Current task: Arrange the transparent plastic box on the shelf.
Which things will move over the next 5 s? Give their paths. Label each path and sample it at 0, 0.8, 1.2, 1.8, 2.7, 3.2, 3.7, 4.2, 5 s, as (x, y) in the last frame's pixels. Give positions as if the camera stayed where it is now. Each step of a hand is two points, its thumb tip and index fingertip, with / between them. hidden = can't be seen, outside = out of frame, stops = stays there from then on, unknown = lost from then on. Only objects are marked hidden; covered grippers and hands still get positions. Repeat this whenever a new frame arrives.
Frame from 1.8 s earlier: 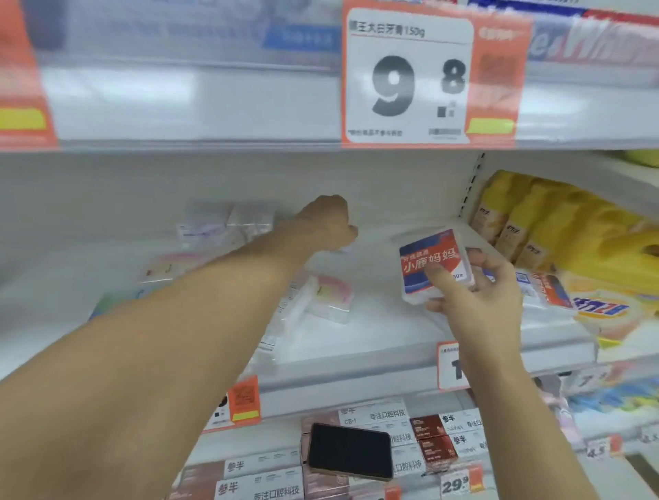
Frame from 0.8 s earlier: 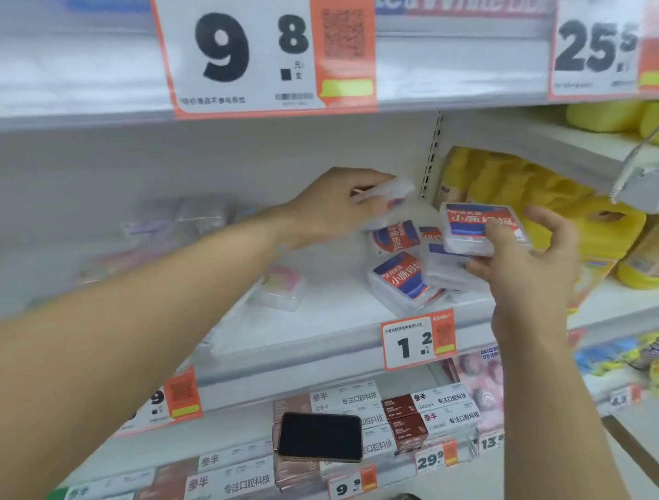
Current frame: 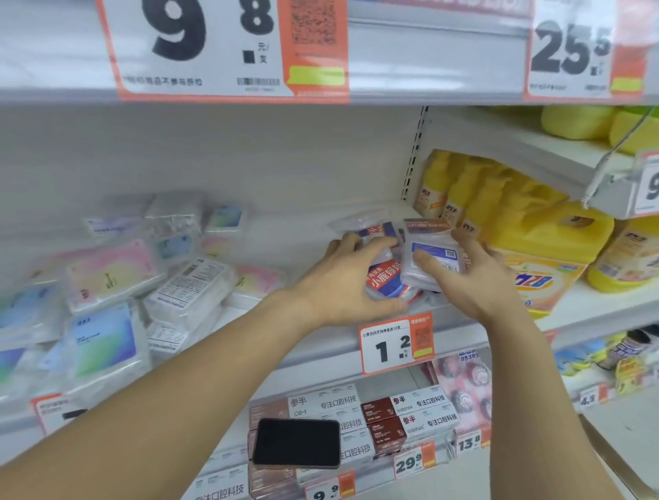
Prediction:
red and blue floss box: (379, 247) hidden hidden hidden hidden hidden hidden hidden (316, 256)
clear floss box with purple label: (175, 213) (175, 213) (170, 212) (185, 205) outside outside outside outside outside
clear floss box with purple label: (115, 219) (115, 219) (115, 219) (115, 219) (110, 223) (107, 226) outside stops
clear box with blue-green label: (105, 345) (105, 345) (105, 345) (105, 345) (105, 345) (105, 345) (105, 345) (105, 345) (87, 321)
left hand: (406, 306)/(395, 237) (253, 247)/(244, 222) (88, 318)/(107, 259) (63, 319)/(94, 254) outside outside outside outside (58, 348)/(64, 280)
right hand: (419, 249)/(449, 232) (295, 232)/(300, 206) (150, 218)/(159, 203) (140, 209)/(168, 185) (94, 219)/(105, 190) (79, 239)/(114, 223) outside outside (77, 324)/(125, 296)

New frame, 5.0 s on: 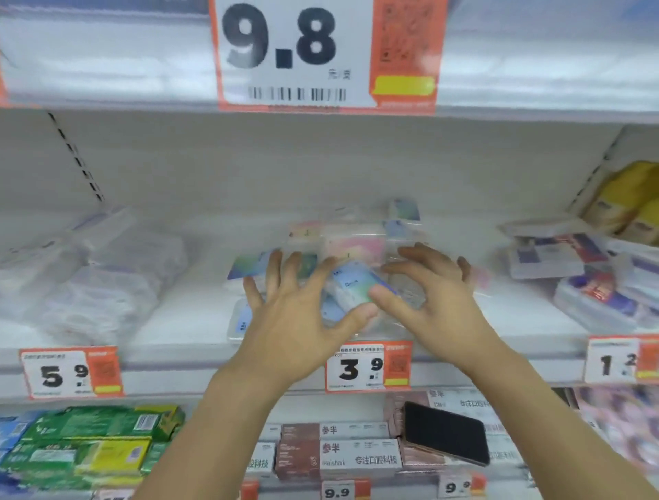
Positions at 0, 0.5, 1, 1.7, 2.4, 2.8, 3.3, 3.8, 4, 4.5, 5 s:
clear floss box with purple label: (29, 270) (29, 270) (29, 270) (29, 270) (25, 256) outside (35, 247) (8, 275) outside outside (21, 308)
clear floss box with purple label: (93, 304) (93, 304) (93, 304) (97, 303) (124, 301) (133, 296) hidden hidden hidden hidden (145, 303)
clear box with blue-green label: (250, 270) (281, 245) (295, 245) (261, 261) stops
left hand: (372, 308)/(342, 252) (301, 236)/(285, 220) (304, 245)/(292, 222) (47, 297)/(53, 282) (5, 272)/outside outside outside/(29, 274) outside/(28, 259) outside/(18, 238) (6, 315)/(4, 271) (35, 324)/(21, 294)
right hand: (374, 291)/(376, 272) (412, 283)/(427, 236) (428, 267)/(450, 245) (84, 321)/(97, 275) (110, 294)/(108, 275) (106, 335)/(132, 258) outside/(22, 204) outside/(63, 198) outside (3, 325)/(3, 286) (111, 337)/(138, 261)

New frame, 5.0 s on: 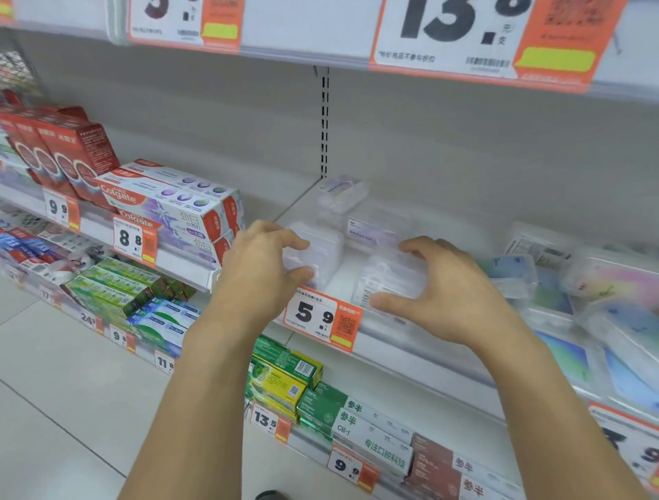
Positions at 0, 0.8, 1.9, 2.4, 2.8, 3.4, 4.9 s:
clear floss box with purple label: (312, 254) (294, 243) (305, 255) (304, 260) stops
clear floss box with purple label: (389, 280) (402, 241) (356, 276) stops
clear floss box with purple label: (342, 196) (342, 196) (342, 196) (342, 196) (342, 196) (325, 208) (328, 222)
left hand: (312, 268)/(304, 241) (420, 292)/(384, 200) (313, 248)/(312, 230) (317, 251)/(312, 231) (318, 254)/(311, 234) (307, 235)/(297, 219) (316, 222)/(312, 202)
right hand: (370, 303)/(393, 241) (425, 270)/(419, 216) (355, 295)/(361, 257) (369, 220)/(373, 208) (366, 177)/(380, 173) (331, 198)/(361, 197) (363, 272)/(377, 232)

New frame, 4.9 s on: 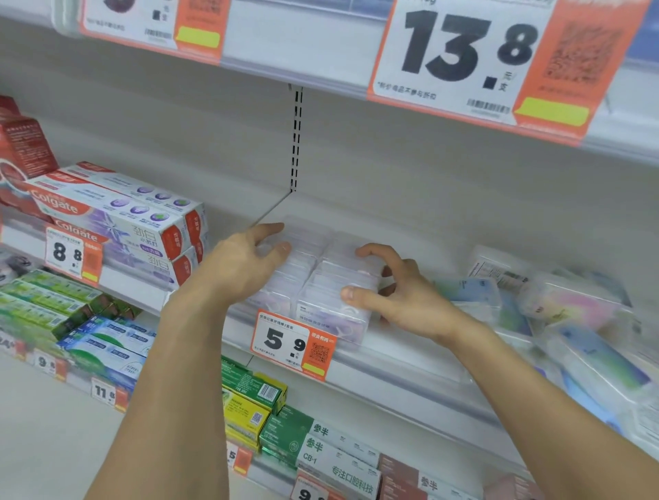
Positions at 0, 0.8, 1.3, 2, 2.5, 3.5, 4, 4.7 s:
clear floss box with purple label: (280, 280) (288, 295) hidden hidden hidden hidden hidden hidden
clear floss box with purple label: (352, 258) (375, 272) hidden hidden hidden hidden hidden hidden
clear floss box with purple label: (336, 302) (349, 313) hidden hidden hidden hidden hidden hidden
clear box with blue-green label: hidden (536, 387) (508, 354) (509, 345) (516, 346) (538, 368) (560, 383) (549, 390)
clear box with blue-green label: hidden (593, 406) (584, 394) (597, 378) (593, 371) (626, 394) (652, 413) (630, 416)
clear box with blue-green label: (595, 361) (627, 378) (616, 358) (634, 326) stops
left hand: (289, 241)/(284, 219) (563, 365)/(532, 319) (544, 378)/(527, 332) (553, 378)/(523, 314) (577, 409)/(515, 322) (558, 343)/(551, 327) (575, 333)/(616, 362) (589, 357)/(579, 364)
right hand: (340, 296)/(353, 254) (611, 435)/(621, 343) (620, 401)/(622, 336) (604, 403)/(625, 336) (645, 411)/outside (627, 432)/(641, 362) outside/(656, 369) outside/(642, 401)

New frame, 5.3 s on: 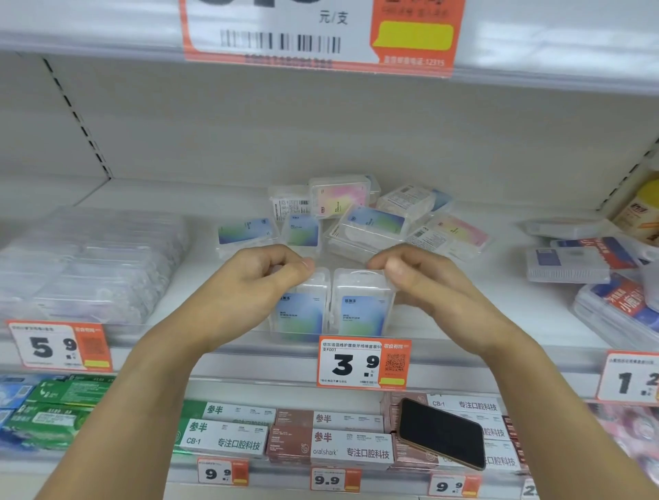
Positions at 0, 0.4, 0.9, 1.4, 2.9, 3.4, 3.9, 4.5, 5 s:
clear box with blue-green label: (373, 226) (372, 227) (416, 243) (431, 238) (365, 261) (359, 265) stops
clear box with blue-green label: (245, 234) (245, 234) (267, 235) (253, 229) (299, 258) (303, 263) stops
clear box with pink-yellow label: (340, 197) (340, 197) (340, 197) (340, 197) (340, 197) (340, 197) (340, 197) (358, 198) (456, 210)
clear box with pink-yellow label: (459, 234) (459, 234) (459, 234) (459, 234) (459, 234) (459, 234) (470, 233) (476, 233) (515, 231)
left hand: (320, 263)/(316, 282) (308, 242)/(318, 260) (279, 197)/(281, 203) (261, 247)/(249, 202) (293, 243)/(303, 257) (308, 258)/(318, 260) (301, 224)/(306, 228) (340, 211)/(337, 176) (455, 202)/(440, 187)
right hand: (383, 266)/(368, 273) (384, 243)/(394, 222) (408, 247)/(426, 222) (427, 236)/(417, 217) (372, 236)/(364, 262) (364, 264)/(353, 270) (416, 221)/(418, 219) (465, 243)/(491, 216) (500, 236)/(496, 218)

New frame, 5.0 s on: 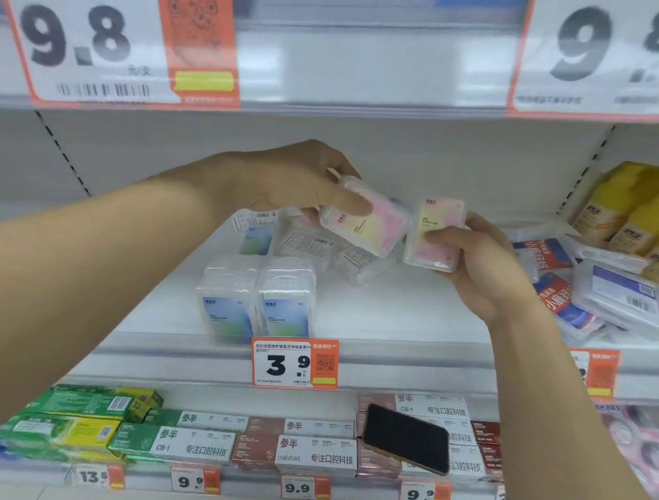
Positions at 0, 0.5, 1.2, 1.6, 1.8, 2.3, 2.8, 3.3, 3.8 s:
clear box with pink-yellow label: (366, 216) (354, 288) (345, 307) stops
clear box with pink-yellow label: (436, 234) (420, 281) (402, 310) stops
clear box with pink-yellow label: (360, 261) hidden hidden hidden hidden hidden (362, 254) (411, 249) (416, 248)
left hand: (367, 209)/(361, 196) (380, 285)/(364, 263) (388, 285)/(362, 293) (385, 285)/(363, 294) (386, 286)/(364, 295) (392, 262)/(356, 287) (354, 219)/(352, 196) (356, 230)/(351, 205) (351, 190)/(342, 193)
right hand: (427, 239)/(429, 223) (417, 277)/(418, 258) (401, 292)/(393, 287) (397, 297)/(389, 289) (403, 298)/(387, 292) (403, 264)/(385, 273) (364, 251)/(387, 245) (422, 267)/(419, 238) (429, 269)/(436, 235)

